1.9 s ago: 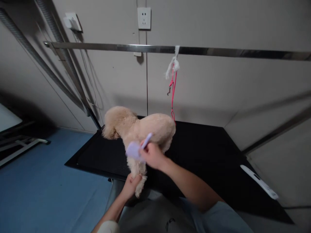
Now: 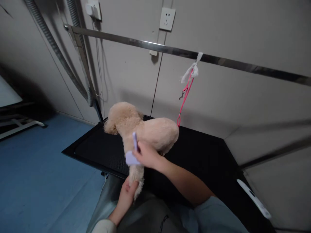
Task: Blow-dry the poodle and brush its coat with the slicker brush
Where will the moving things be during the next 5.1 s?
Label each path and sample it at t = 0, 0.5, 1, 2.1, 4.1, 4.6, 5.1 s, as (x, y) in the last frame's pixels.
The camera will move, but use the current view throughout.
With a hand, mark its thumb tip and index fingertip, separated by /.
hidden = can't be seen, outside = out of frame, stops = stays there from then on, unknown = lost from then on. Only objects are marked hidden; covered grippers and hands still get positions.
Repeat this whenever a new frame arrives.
lavender slicker brush: (133, 154) (136, 166) (135, 156) (130, 175) (134, 162) (138, 152) (142, 147)
left hand: (139, 178)/(139, 176) (130, 181)/(131, 182) (125, 184)/(122, 195) (126, 187)/(124, 194) (134, 186)/(130, 189) (124, 191)/(125, 195) (116, 191)/(117, 204)
right hand: (134, 151)/(134, 150) (139, 152)/(139, 149) (137, 156)/(137, 151) (132, 161)/(134, 159) (136, 159)/(137, 156) (133, 159)/(134, 155) (137, 155)/(138, 152)

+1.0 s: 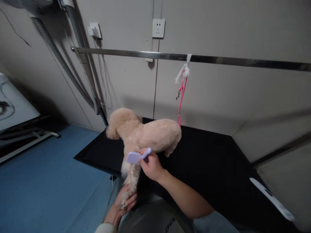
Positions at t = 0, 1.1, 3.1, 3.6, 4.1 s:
lavender slicker brush: (138, 157) (134, 175) (137, 162) (141, 152) (143, 148)
left hand: (130, 185)/(128, 196) (132, 187)/(130, 195) (138, 186)/(136, 190) (129, 191)/(131, 196) (122, 191)/(123, 204)
right hand: (139, 157)/(139, 152) (135, 161)/(136, 159) (139, 159)/(140, 157) (136, 160)/(137, 156) (139, 155)/(140, 152)

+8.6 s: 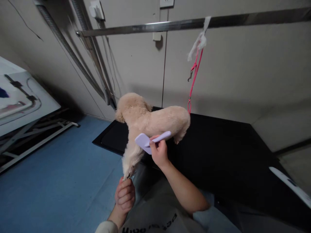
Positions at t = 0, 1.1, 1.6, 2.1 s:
lavender slicker brush: (149, 141) (154, 134) (146, 148) (137, 165)
left hand: (122, 177)/(124, 192) (126, 181)/(117, 193) (125, 179)/(121, 193) (139, 178)/(138, 191)

